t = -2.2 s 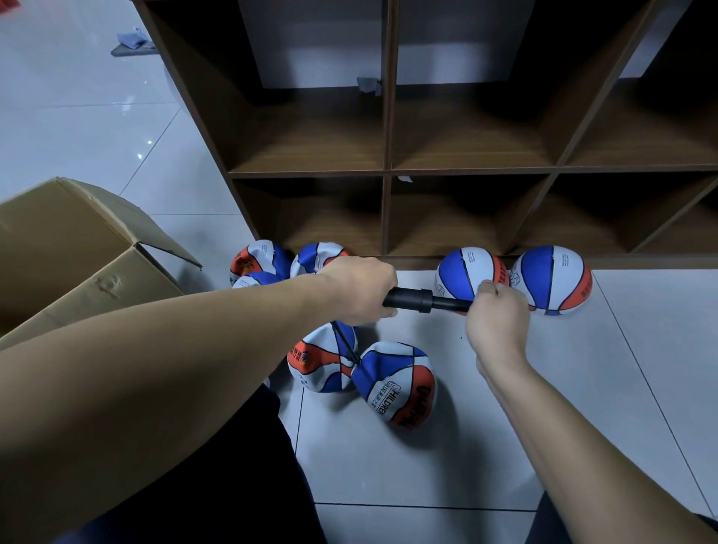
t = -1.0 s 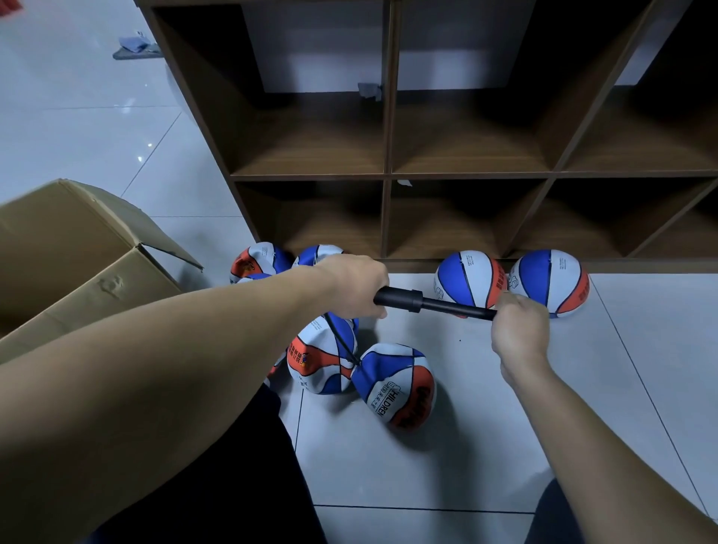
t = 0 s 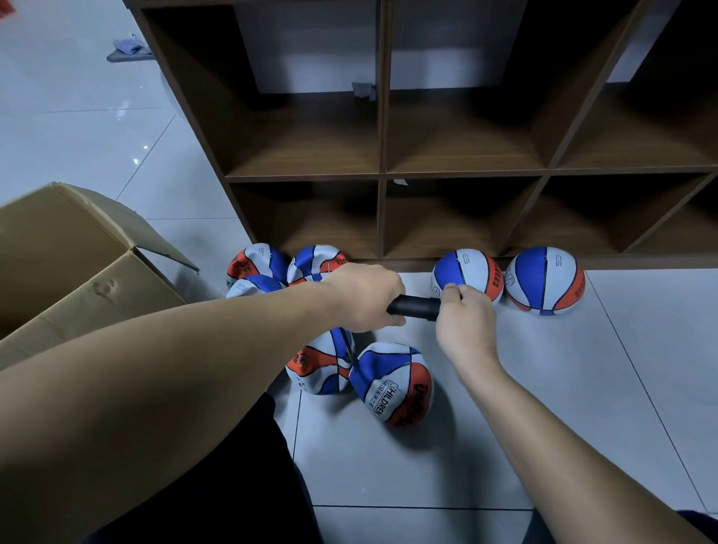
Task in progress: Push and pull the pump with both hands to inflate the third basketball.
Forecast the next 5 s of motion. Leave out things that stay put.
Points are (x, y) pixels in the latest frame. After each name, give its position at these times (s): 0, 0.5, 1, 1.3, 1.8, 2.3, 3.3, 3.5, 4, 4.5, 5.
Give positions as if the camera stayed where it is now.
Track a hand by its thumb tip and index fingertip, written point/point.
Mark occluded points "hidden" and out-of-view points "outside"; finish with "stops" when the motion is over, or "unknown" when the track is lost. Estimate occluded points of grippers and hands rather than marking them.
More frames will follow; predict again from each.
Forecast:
black hand pump with hose: (407, 305) (387, 294) (402, 309) (405, 307) (383, 295) (403, 303) (381, 294) (385, 294) (397, 307) (406, 305) (389, 302)
left hand: (401, 315)/(382, 310) (377, 303)/(361, 299) (393, 313)/(375, 308) (397, 312)/(381, 308) (374, 304)/(357, 301) (391, 305)/(377, 305) (368, 300)/(354, 299) (374, 300)/(358, 297) (387, 311)/(370, 309) (397, 312)/(382, 309) (376, 310)/(360, 305)
right hand: (454, 289)/(451, 312) (496, 304)/(498, 314) (456, 298)/(445, 318) (452, 292)/(445, 313) (501, 299)/(507, 311) (466, 297)/(466, 313) (494, 309)/(503, 317) (495, 306)/(498, 313) (457, 295)/(454, 316) (449, 288)/(453, 310) (492, 316)/(496, 319)

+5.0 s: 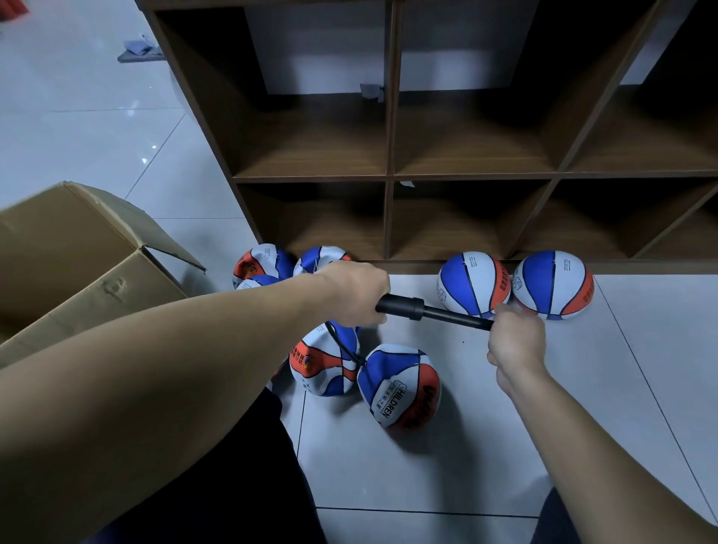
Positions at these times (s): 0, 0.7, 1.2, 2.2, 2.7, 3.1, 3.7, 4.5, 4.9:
black hand pump with hose: (395, 305) (410, 313) (391, 302) (413, 309) (396, 301) (398, 304) (412, 306) (391, 298) (403, 317)
left hand: (382, 313)/(366, 308) (402, 317)/(386, 313) (382, 314)/(365, 308) (404, 311)/(385, 311) (385, 311)/(368, 306) (390, 310)/(371, 305) (406, 312)/(390, 310) (382, 303)/(366, 303) (392, 319)/(374, 315)
right hand: (499, 321)/(503, 324) (456, 299)/(455, 319) (486, 312)/(501, 319) (461, 296)/(459, 315) (489, 305)/(500, 315) (491, 306)/(486, 323) (462, 292)/(459, 316) (496, 303)/(495, 316) (458, 312)/(449, 324)

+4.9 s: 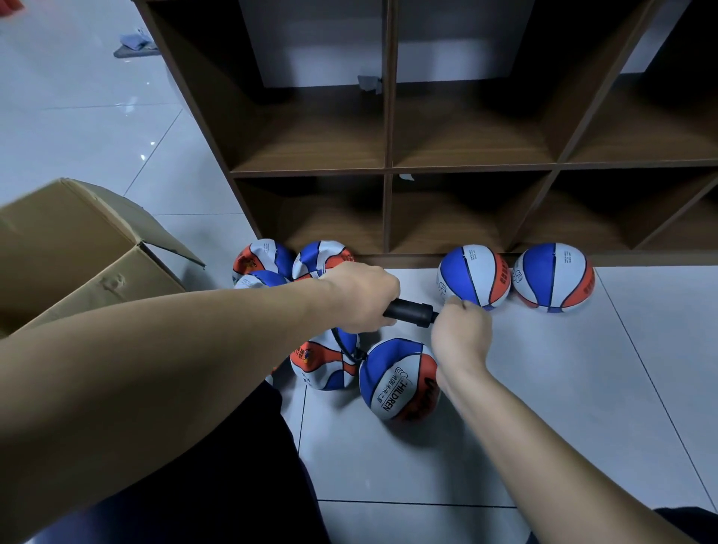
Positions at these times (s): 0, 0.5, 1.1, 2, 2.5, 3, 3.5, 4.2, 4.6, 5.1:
black hand pump with hose: (403, 311) (408, 303) (389, 302) (409, 304) (392, 296) (402, 308) (404, 306) (395, 307) (406, 312) (396, 305)
left hand: (392, 313)/(374, 310) (398, 308)/(382, 306) (382, 308)/(363, 304) (399, 312)/(382, 307) (380, 301)/(362, 299) (392, 312)/(375, 309) (392, 315)/(374, 309) (387, 313)/(370, 307) (396, 315)/(381, 309) (385, 316)/(369, 311)
right hand: (458, 305)/(449, 318) (449, 293)/(453, 310) (483, 308)/(484, 323) (451, 292)/(459, 311) (495, 309)/(500, 314) (453, 298)/(449, 315) (453, 304)/(459, 312) (467, 310)/(470, 319) (449, 302)/(445, 315) (470, 313)/(482, 315)

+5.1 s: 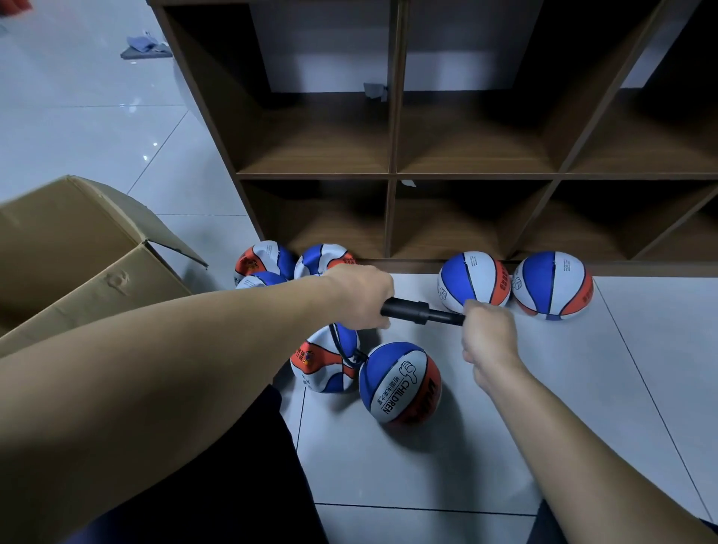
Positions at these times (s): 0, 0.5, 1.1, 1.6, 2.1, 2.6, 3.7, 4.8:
black hand pump with hose: (398, 308) (397, 306) (410, 313) (385, 299) (402, 308) (410, 312) (400, 306) (386, 299)
left hand: (387, 319)/(371, 313) (390, 314)/(371, 310) (402, 321)/(383, 316) (378, 312)/(360, 306) (396, 313)/(377, 309) (403, 319)/(386, 313) (394, 311)/(375, 310) (379, 310)/(365, 306)
right hand: (471, 318)/(483, 320) (484, 310)/(485, 318) (454, 303)/(451, 317) (493, 315)/(502, 316) (480, 311)/(480, 323) (454, 302)/(451, 318) (472, 296)/(463, 315) (496, 307)/(497, 319)

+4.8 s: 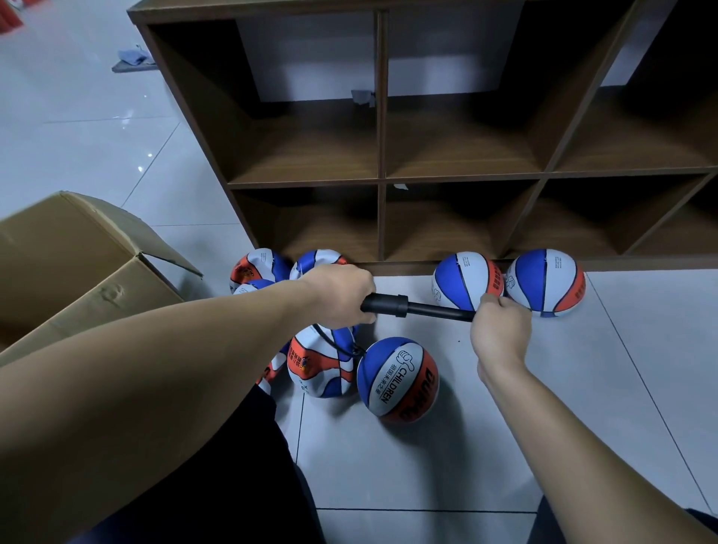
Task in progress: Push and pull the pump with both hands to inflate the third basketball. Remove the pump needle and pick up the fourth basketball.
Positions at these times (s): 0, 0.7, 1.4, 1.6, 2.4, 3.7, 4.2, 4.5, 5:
black hand pump with hose: (379, 303) (396, 315) (377, 305) (388, 299) (401, 310) (396, 306) (365, 295) (343, 309) (385, 344)
red, white and blue basketball: (398, 379) (398, 379) (398, 379) (398, 379) (398, 379) (398, 379) (398, 379) (385, 390) (414, 400)
left hand: (372, 314)/(358, 310) (390, 321)/(372, 321) (370, 313)/(354, 311) (379, 303)/(363, 301) (393, 317)/(376, 314) (391, 310)/(372, 309) (359, 315)/(337, 310) (335, 328)/(318, 325) (398, 362)/(370, 363)
right hand: (488, 306)/(488, 319) (444, 298)/(437, 319) (484, 311)/(491, 316) (474, 301)/(477, 310) (442, 296)/(448, 311) (442, 291)/(435, 310) (410, 312)/(405, 318) (347, 406)/(374, 344) (408, 412)/(415, 354)

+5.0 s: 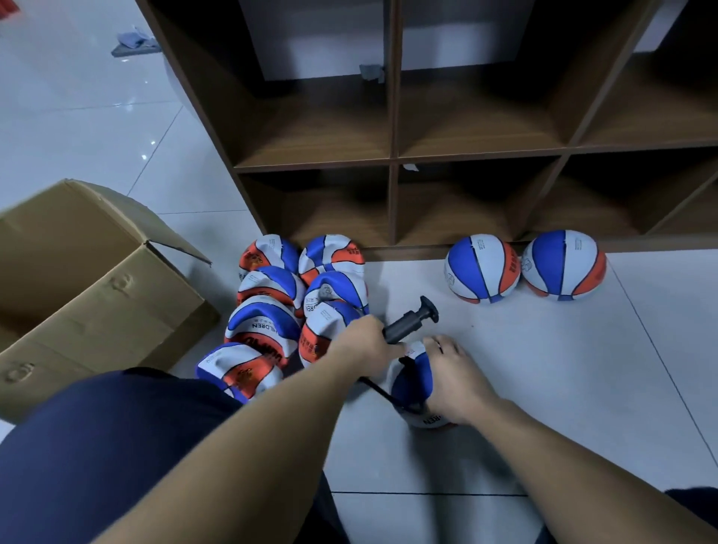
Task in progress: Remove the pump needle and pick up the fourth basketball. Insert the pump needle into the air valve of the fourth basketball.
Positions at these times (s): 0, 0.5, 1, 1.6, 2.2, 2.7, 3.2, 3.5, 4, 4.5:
black hand pump with hose: (396, 330) (413, 342) (419, 345) (430, 256) (530, 251) (498, 244) (341, 218) (287, 239) (265, 237) (334, 218)
red, white and blue basketball: (426, 386) (425, 395) (426, 400) (476, 377) (705, 257) (642, 255) (624, 255) stops
deflated red, white and blue basketball: (326, 332) (326, 332) (326, 332) (326, 332) (326, 332) (326, 332) (326, 332) (326, 332) (330, 348) (399, 326)
left hand: (410, 348)/(382, 350) (418, 371)/(400, 364) (405, 366)/(402, 365) (423, 287)/(419, 277) (540, 278)/(538, 271) (516, 274)/(519, 260) (355, 248)/(336, 241) (284, 275)/(273, 263) (254, 271)/(255, 261) (343, 254)/(347, 250)
right hand: (421, 398)/(426, 339) (427, 417)/(428, 341) (416, 426)/(423, 354) (473, 409)/(470, 323) (681, 281)/(707, 225) (638, 271)/(665, 218) (558, 259)/(559, 243) (388, 310)/(389, 286) (327, 346)/(337, 313) (382, 308)/(403, 296)

